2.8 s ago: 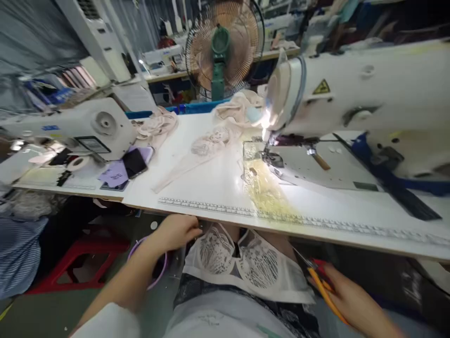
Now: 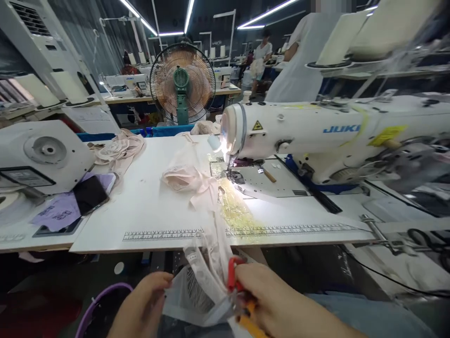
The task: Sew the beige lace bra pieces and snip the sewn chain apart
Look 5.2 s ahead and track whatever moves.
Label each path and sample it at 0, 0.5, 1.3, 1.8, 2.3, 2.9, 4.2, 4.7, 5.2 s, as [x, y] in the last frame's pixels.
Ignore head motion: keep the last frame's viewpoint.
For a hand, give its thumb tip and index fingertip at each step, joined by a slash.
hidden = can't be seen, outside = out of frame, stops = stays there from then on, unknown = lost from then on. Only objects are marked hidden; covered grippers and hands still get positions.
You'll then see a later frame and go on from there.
scissors with red and yellow handles: [236, 300] [246, 320] [223, 269] [216, 261] [214, 261] [216, 261] [249, 291] [243, 275] [269, 284]
beige lace bra: [199, 293] [207, 317] [236, 302] [236, 301] [234, 302] [227, 307] [223, 305] [247, 330] [217, 293]
left hand: [171, 297]/[178, 280] [185, 327]/[181, 331] [222, 293]/[226, 289] [229, 280]/[229, 280] [225, 278]/[223, 271] [222, 278]/[216, 279] [222, 281]/[215, 286] [243, 309]/[235, 296] outside
right hand: [246, 301]/[242, 299] [256, 324]/[254, 320] [236, 281]/[246, 275] [233, 274]/[239, 267] [228, 273]/[236, 266] [232, 274]/[236, 267] [247, 317]/[270, 317] [242, 303]/[249, 308] [258, 300]/[267, 307]

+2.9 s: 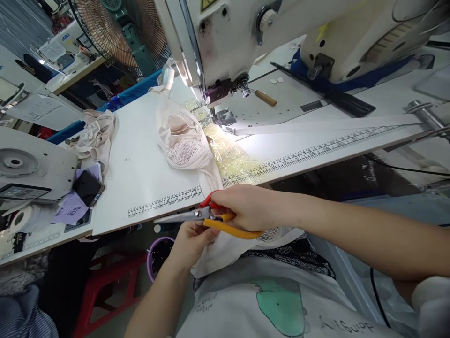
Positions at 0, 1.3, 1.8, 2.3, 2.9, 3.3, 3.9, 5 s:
scissors with red and yellow handles: [207, 217] [250, 229] [239, 220] [265, 222] [310, 241] [336, 221] [308, 230] [272, 249]
beige lace bra: [231, 247] [223, 248] [245, 265] [218, 243] [243, 257] [241, 247] [239, 242] [228, 257]
left hand: [218, 229]/[216, 229] [218, 231]/[215, 235] [238, 251]/[231, 240] outside [231, 247]/[229, 236] [220, 253]/[216, 252] [234, 255]/[232, 257] [206, 244]/[204, 225]
right hand: [226, 223]/[227, 217] [249, 251]/[272, 245] [240, 244]/[247, 246] [256, 237]/[265, 241] [282, 251]/[299, 265] [307, 231]/[312, 237] [287, 229]/[282, 213] [260, 258]/[273, 258]

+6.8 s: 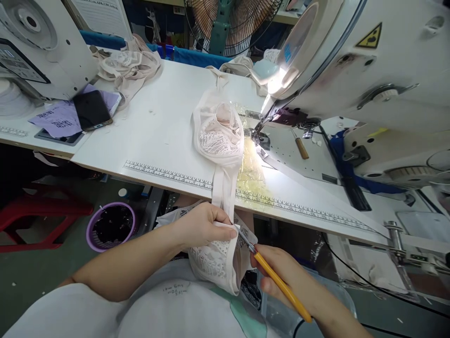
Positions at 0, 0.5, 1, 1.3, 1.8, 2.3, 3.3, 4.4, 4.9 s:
scissors with red and yellow handles: [254, 251] [253, 255] [258, 245] [239, 278] [205, 273] [184, 316] [314, 227] [212, 286] [199, 262]
beige lace bra: [217, 260] [216, 261] [217, 258] [209, 255] [179, 255] [135, 293] [249, 255] stops
beige lace bra: [219, 131] [219, 131] [219, 131] [219, 131] [219, 131] [219, 131] [229, 135] [191, 233] [178, 238]
left hand: [240, 233]/[224, 237] [238, 235]/[221, 236] [235, 233]/[222, 238] [223, 228]/[217, 232] [182, 217]/[174, 224] [98, 239]/[100, 239] [205, 147]/[210, 138] [163, 211]/[172, 193] unknown
right hand: [263, 284]/[263, 274] [261, 281]/[259, 277] [253, 261]/[263, 269] [239, 272]/[233, 267] [214, 265]/[202, 260] [186, 299]/[162, 275] [292, 225]/[292, 223] [217, 300]/[228, 289] [210, 252]/[208, 256]

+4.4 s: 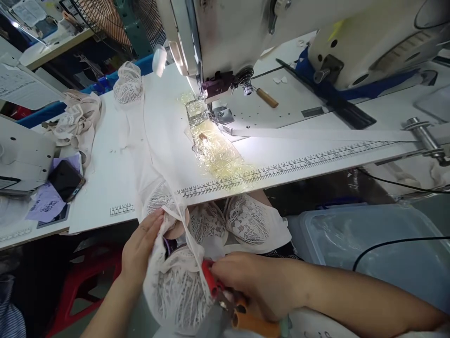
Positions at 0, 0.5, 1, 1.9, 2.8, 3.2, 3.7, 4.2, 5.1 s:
scissors with red and yellow handles: [226, 300] [206, 280] [201, 313] [210, 240] [176, 234] [176, 233] [178, 239] [229, 254] [217, 253]
beige lace bra: [176, 263] [159, 280] [181, 267] [175, 279] [195, 280] [196, 276] [195, 281] [180, 283] [183, 283]
right hand: [239, 310]/[238, 299] [215, 263]/[212, 269] [216, 284]/[216, 294] [225, 240]/[222, 240] [195, 239]/[200, 236] [196, 234]/[200, 231] [200, 238]/[199, 237] [234, 282]/[248, 273] [211, 276]/[231, 271]

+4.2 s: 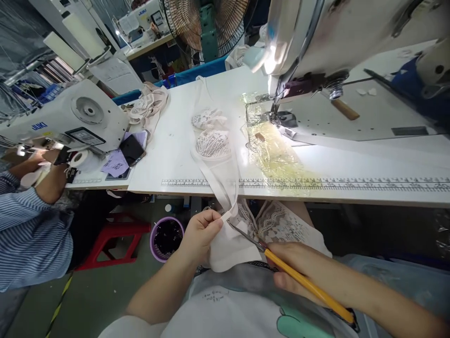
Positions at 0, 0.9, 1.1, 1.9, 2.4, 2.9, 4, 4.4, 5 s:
scissors with red and yellow handles: [266, 250] [252, 244] [256, 242] [283, 247] [277, 249] [272, 251] [281, 274] [302, 266] [320, 223]
beige lace bra: [231, 246] [231, 249] [234, 250] [261, 266] [251, 246] [247, 248] [236, 255] [253, 258] [291, 261]
left hand: [226, 219]/[219, 229] [228, 222]/[220, 233] [236, 225]/[225, 234] [269, 253]/[262, 243] [232, 236]/[229, 240] [244, 240]/[240, 246] [220, 245]/[214, 245] [244, 226]/[237, 215] [290, 240]/[306, 218]
right hand: [269, 276]/[285, 274] [244, 262]/[264, 267] [256, 266]/[273, 264] [268, 252]/[290, 256] unknown

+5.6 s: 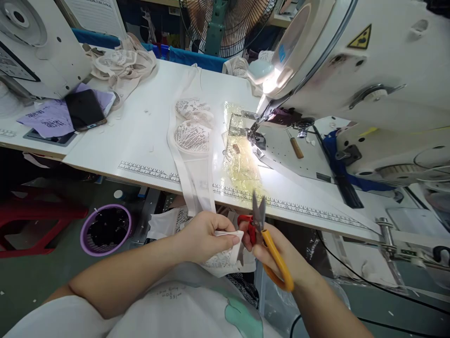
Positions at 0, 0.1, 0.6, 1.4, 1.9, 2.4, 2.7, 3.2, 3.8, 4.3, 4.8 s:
scissors with red and yellow handles: [260, 232] [255, 239] [242, 245] [253, 239] [227, 258] [220, 269] [192, 253] [203, 255] [241, 252] [254, 250] [269, 278]
beige lace bra: [214, 258] [214, 259] [208, 256] [201, 253] [190, 247] [168, 250] [162, 242] [164, 239] [168, 239] [172, 240] [174, 257]
left hand: [241, 239]/[231, 248] [237, 236]/[226, 243] [230, 231]/[217, 234] [222, 225]/[209, 232] [191, 216]/[189, 221] [148, 214]/[147, 220] [152, 214]/[151, 220] [147, 209]/[147, 214] [143, 206]/[141, 207] [146, 212]/[137, 211] [134, 226]/[128, 229]
right hand: [251, 245]/[247, 241] [263, 264]/[247, 252] [248, 275]/[247, 267] [248, 252]/[251, 261] [219, 258]/[216, 247] [225, 260]/[213, 258] [199, 249]/[192, 244] [204, 257]/[204, 252] [226, 256]/[230, 253] [235, 248]/[238, 243] [242, 268]/[243, 261]

